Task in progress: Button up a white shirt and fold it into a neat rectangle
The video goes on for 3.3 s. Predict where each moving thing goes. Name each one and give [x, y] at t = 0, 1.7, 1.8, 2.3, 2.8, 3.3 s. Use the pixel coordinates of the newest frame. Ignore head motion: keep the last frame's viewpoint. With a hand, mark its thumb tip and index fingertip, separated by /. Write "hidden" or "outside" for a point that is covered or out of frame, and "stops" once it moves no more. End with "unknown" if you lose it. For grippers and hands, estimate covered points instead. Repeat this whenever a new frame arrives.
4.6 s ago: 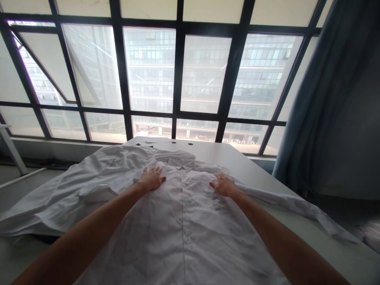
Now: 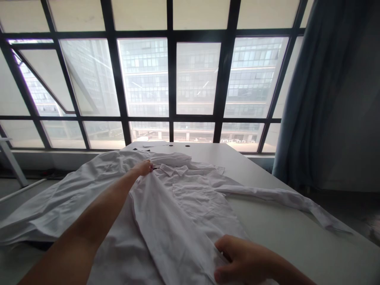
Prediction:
left hand: [152, 172]/[153, 172] [146, 180]/[137, 186] [146, 180]/[140, 183] [147, 176]/[143, 176] [152, 173]/[148, 172] [160, 185]/[154, 178]
right hand: [218, 280]/[218, 267] [203, 247]/[210, 249] [204, 248]/[210, 249] [215, 259]/[210, 248] [230, 281]/[222, 274] [191, 267]/[186, 231]

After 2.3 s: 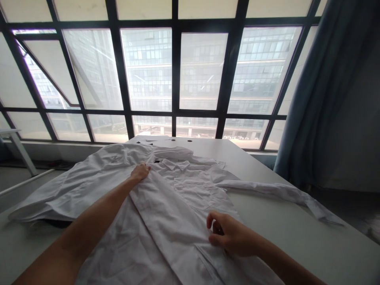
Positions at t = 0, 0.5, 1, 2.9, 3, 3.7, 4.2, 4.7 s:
white button-up shirt: [178, 212] [178, 213] [175, 214] [173, 224] [173, 224] [149, 251] [164, 229] [169, 223]
left hand: [150, 168]/[146, 168] [155, 165]/[151, 164] [162, 176]/[156, 170] [151, 189]/[148, 180] [151, 189]/[148, 180] [145, 176]/[150, 184] [134, 266]/[139, 246] outside
right hand: [212, 241]/[208, 231] [225, 258]/[218, 252] [190, 244]/[186, 216] unknown

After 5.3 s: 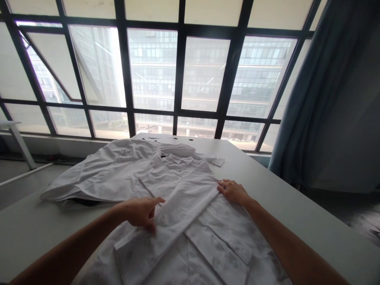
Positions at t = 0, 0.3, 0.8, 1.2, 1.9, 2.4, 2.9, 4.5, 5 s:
white button-up shirt: [184, 207] [183, 209] [183, 209] [185, 206] [186, 210] [187, 210] [186, 200] [196, 217] [200, 217]
left hand: [150, 233]/[164, 203] [142, 230]/[153, 216] [149, 227]/[158, 207] [156, 263]/[160, 250] [170, 208]/[175, 192] [173, 185]/[169, 187] [172, 171]/[169, 165] [142, 213]/[137, 210] [155, 209]/[150, 213]
right hand: [218, 187]/[218, 183] [220, 188]/[220, 183] [213, 192]/[211, 185] [213, 192]/[212, 185] [212, 191]/[213, 182] [217, 186]/[219, 180] [207, 173]/[210, 167] [245, 203]/[244, 203] [245, 203]/[242, 203]

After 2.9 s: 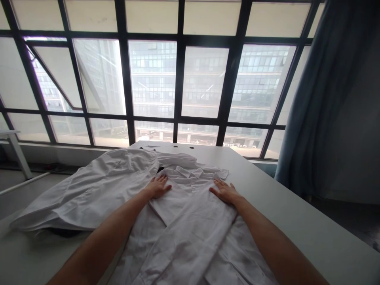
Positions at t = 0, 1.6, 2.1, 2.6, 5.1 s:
white button-up shirt: [187, 222] [199, 256] [204, 259] [211, 254] [199, 232]
left hand: [171, 186]/[168, 178] [130, 250]/[124, 247] [144, 249]/[136, 259] [220, 262]/[200, 271] [172, 178]/[167, 184]
right hand: [210, 188]/[214, 181] [261, 236]/[259, 234] [262, 237]/[256, 233] [261, 237]/[255, 232] [220, 189]/[224, 188]

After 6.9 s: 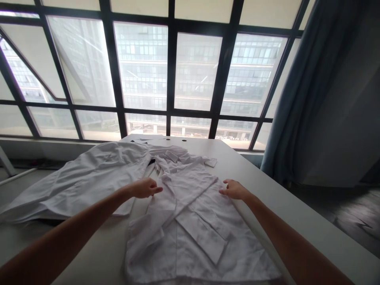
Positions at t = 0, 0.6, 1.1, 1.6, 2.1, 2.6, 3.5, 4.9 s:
white button-up shirt: [187, 206] [186, 214] [189, 214] [190, 215] [188, 218] [178, 218] [180, 219] [183, 214]
left hand: [164, 188]/[153, 194] [141, 247]/[143, 231] outside/[173, 274] outside/[132, 275] outside/[150, 284] [172, 238]/[181, 233] [175, 227]/[178, 221] [185, 191]/[180, 192]
right hand: [219, 191]/[223, 183] [224, 207]/[226, 202] [232, 221]/[229, 212] [232, 220]/[223, 207] [220, 221]/[219, 219] [184, 236]/[181, 234] [183, 236]/[184, 231] [180, 230]/[179, 222]

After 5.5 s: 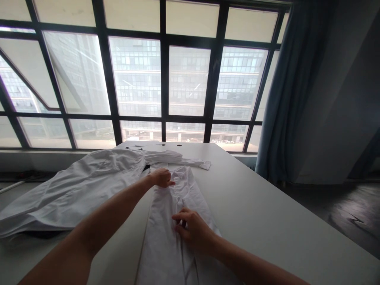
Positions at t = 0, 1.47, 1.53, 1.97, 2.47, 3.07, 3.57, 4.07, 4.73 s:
white button-up shirt: [177, 215] [178, 212] [178, 213] [177, 216] [177, 215] [176, 216] [177, 217] [179, 221] [178, 226]
left hand: [175, 184]/[166, 185] [173, 170]/[171, 172] [181, 172]/[176, 175] [188, 170]/[187, 174] [186, 166]/[187, 170] [191, 173]/[189, 169] [195, 177]/[192, 171] [181, 203]/[185, 192] [142, 241]/[160, 227]
right hand: [176, 227]/[170, 221] [165, 254]/[164, 246] [165, 253]/[165, 246] [175, 231]/[176, 226] [192, 229]/[192, 235] [185, 275]/[188, 252] [181, 272]/[187, 250] [199, 207]/[200, 208] [207, 228]/[196, 208]

